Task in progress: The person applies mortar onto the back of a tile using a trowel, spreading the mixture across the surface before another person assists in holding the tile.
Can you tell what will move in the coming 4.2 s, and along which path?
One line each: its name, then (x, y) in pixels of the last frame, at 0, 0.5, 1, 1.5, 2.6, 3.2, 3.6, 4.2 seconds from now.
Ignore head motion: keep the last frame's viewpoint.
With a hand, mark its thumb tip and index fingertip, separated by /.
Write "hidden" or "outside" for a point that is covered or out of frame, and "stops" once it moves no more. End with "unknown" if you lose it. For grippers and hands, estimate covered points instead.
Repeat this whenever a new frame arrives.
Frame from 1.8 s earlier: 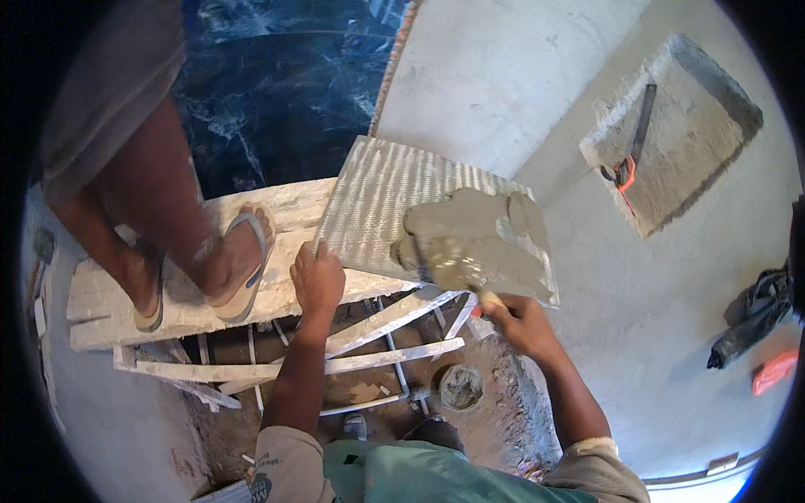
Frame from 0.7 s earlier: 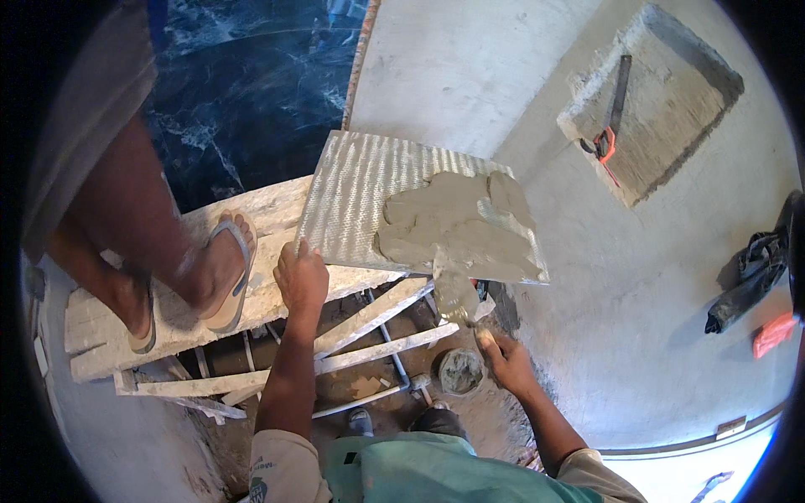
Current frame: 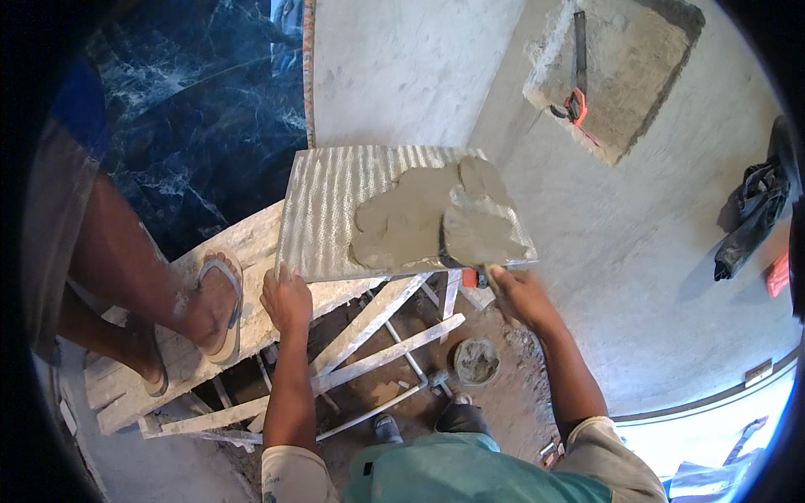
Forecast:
large rectangular tile with ribbed back: (400, 210) (400, 212) (404, 220) (404, 218) (357, 239) hidden hidden (306, 196)
wooden-handled trowel: (481, 251) (408, 305) (512, 319) (528, 241) (525, 245) (493, 360) (480, 369) (507, 369)
left hand: (296, 275)/(283, 266) (292, 275)/(280, 266) (286, 276)/(274, 266) (283, 275)/(268, 276) (250, 283)/(239, 284) (220, 254)/(209, 250) (226, 245)/(216, 240) (235, 276)/(228, 263)
right hand: (496, 270)/(492, 294) (434, 330)/(436, 329) (519, 368)/(531, 350) (542, 275)/(550, 260) (552, 259)/(542, 277) (501, 371)/(502, 370) (479, 378)/(484, 380) (515, 390)/(520, 388)

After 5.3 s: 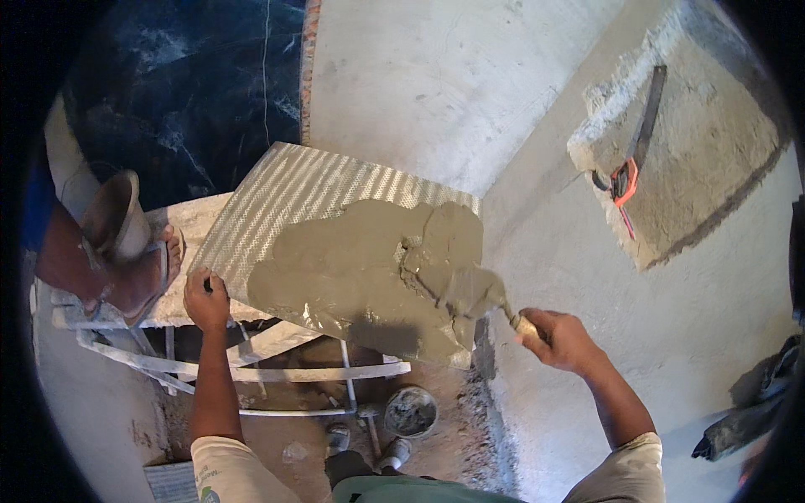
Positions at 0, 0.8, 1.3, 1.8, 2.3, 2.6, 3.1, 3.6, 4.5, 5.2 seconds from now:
wooden-handled trowel: (488, 299) (462, 216) (489, 236) (497, 239) (479, 216) (460, 213) (459, 285) (471, 294) (470, 322) (455, 317)
right hand: (518, 336)/(524, 313) (486, 228)/(499, 236) (506, 246)/(520, 261) (510, 244)/(512, 268) (501, 206)/(492, 229) (480, 203)/(476, 228) (493, 289)/(499, 312) (510, 299)/(509, 322) (509, 323)/(509, 341) (475, 318)/(484, 336)

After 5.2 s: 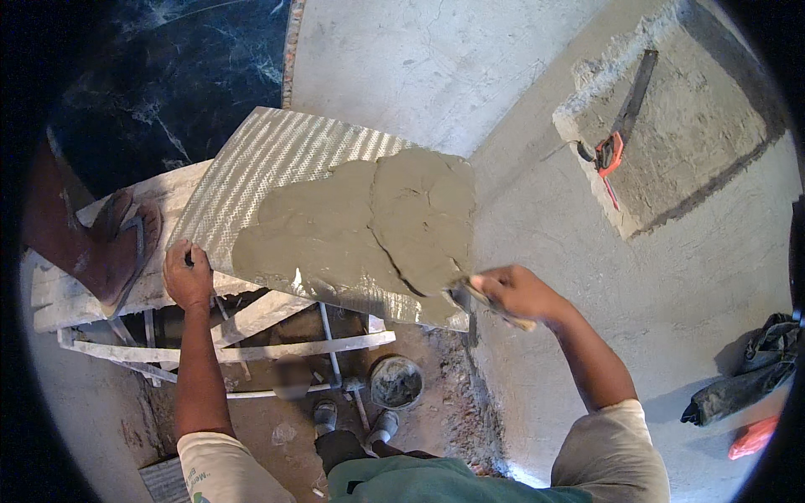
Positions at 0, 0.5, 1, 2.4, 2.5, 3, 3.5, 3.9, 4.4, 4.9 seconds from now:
large rectangular tile with ribbed back: (332, 220) (336, 216) (342, 216) hidden hidden (334, 68) (340, 206) (327, 208) (318, 200) (304, 195)
wooden-handled trowel: (453, 279) (523, 342) (473, 391) (392, 393) (392, 392) (399, 400) (475, 412) (443, 262) (289, 178) (304, 205)
left hand: (195, 249)/(187, 244) (193, 248)/(186, 244) (188, 247)/(179, 241) (112, 209)/(108, 188) (113, 207)/(109, 187) (137, 225)/(132, 209) (179, 248)/(173, 234) (201, 257)/(193, 242) stops
right hand: (475, 279)/(482, 299) (558, 359)/(545, 363) (503, 426)/(499, 419) (386, 401)/(387, 408) (385, 400)/(386, 408) (393, 415)/(394, 417) (470, 449)/(466, 453) (456, 342)/(465, 324) (314, 224)/(323, 198) (322, 235)/(341, 231)

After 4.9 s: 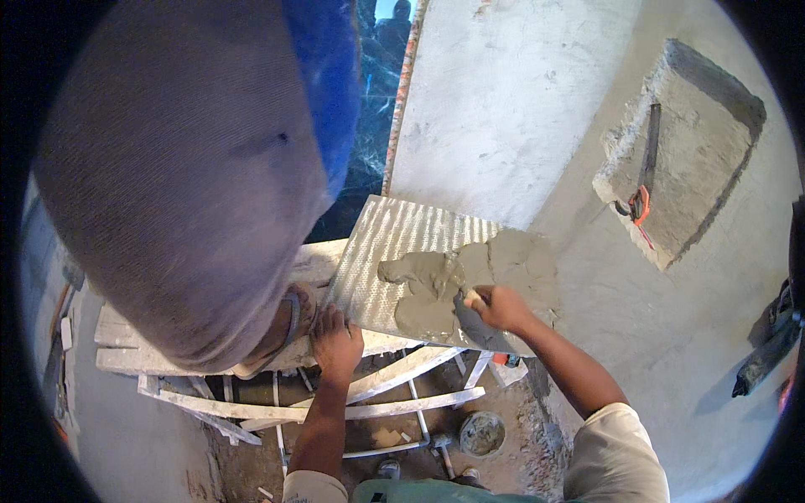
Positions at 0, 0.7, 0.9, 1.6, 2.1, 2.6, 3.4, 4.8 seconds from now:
large rectangular tile with ribbed back: (440, 272) (449, 276) (453, 278) (441, 270) (443, 273) (445, 276) (448, 281) (456, 288)
wooden-handled trowel: (447, 279) (457, 285) (523, 266) (417, 283) (409, 248) (445, 237) (511, 248) (516, 349)
left hand: (349, 324)/(333, 310) (346, 326)/(331, 312) (348, 327)/(336, 313) (349, 325)/(338, 314) (350, 328)/(342, 316) (346, 330)/(338, 317) (337, 331)/(330, 320) (327, 328)/(321, 315)
right hand: (467, 300)/(474, 297) (479, 286)/(479, 304) (532, 273)/(524, 287) (432, 287)/(431, 308) (426, 258)/(435, 261) (461, 248)/(470, 250) (523, 251)/(519, 268) (544, 361)/(534, 381)

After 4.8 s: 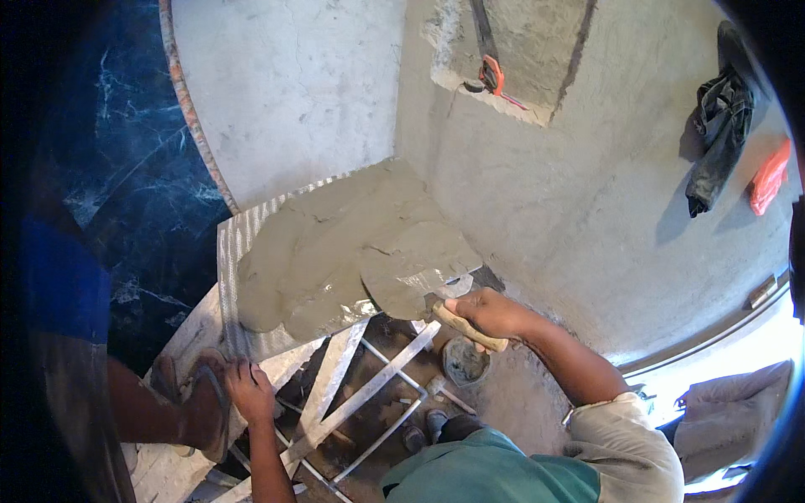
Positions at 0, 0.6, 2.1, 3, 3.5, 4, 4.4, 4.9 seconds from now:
large rectangular tile with ribbed back: (342, 258) (333, 261) (311, 272) (336, 261) (342, 257) (314, 249) (321, 135) (300, 177)
wooden-handled trowel: (421, 292) (354, 303) (321, 328) (331, 334) (482, 293) (493, 381) (481, 359) (473, 366)
left hand: (256, 368)/(246, 359) (262, 361)/(248, 352) (246, 360)/(242, 350) (247, 352)/(233, 342) (241, 356)/(227, 346) (209, 359)/(201, 348) (270, 317)/(262, 308) (277, 317)/(270, 310)
right hand: (457, 290)/(460, 311) (371, 298)/(375, 323) (338, 351)/(358, 356) (349, 360)/(367, 352) (501, 326)/(504, 323) (497, 399)/(502, 406) (485, 369)/(486, 371) (471, 373)/(476, 380)

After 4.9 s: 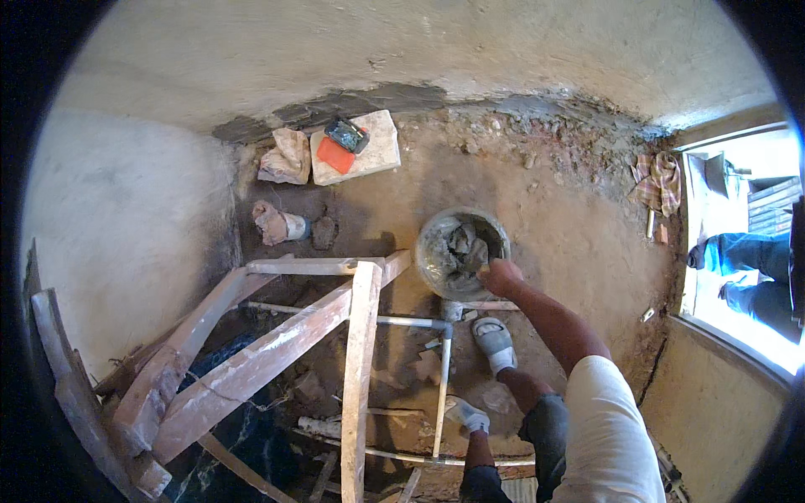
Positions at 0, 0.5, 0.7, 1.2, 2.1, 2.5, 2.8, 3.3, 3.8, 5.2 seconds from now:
large rectangular tile with ribbed back: (76, 377) (118, 412) (158, 373) (147, 468) outside outside outside outside outside hidden
wooden-handled trowel: (475, 259) (487, 277) (530, 304) hidden (109, 473) (121, 469) (116, 459) (140, 500) (97, 436) (476, 260)
left hand: (211, 491)/(204, 484) outside outside outside outside outside outside outside outside outside
right hand: (480, 276)/(494, 275) (509, 313)/(516, 306) (565, 376)/(569, 359) unknown

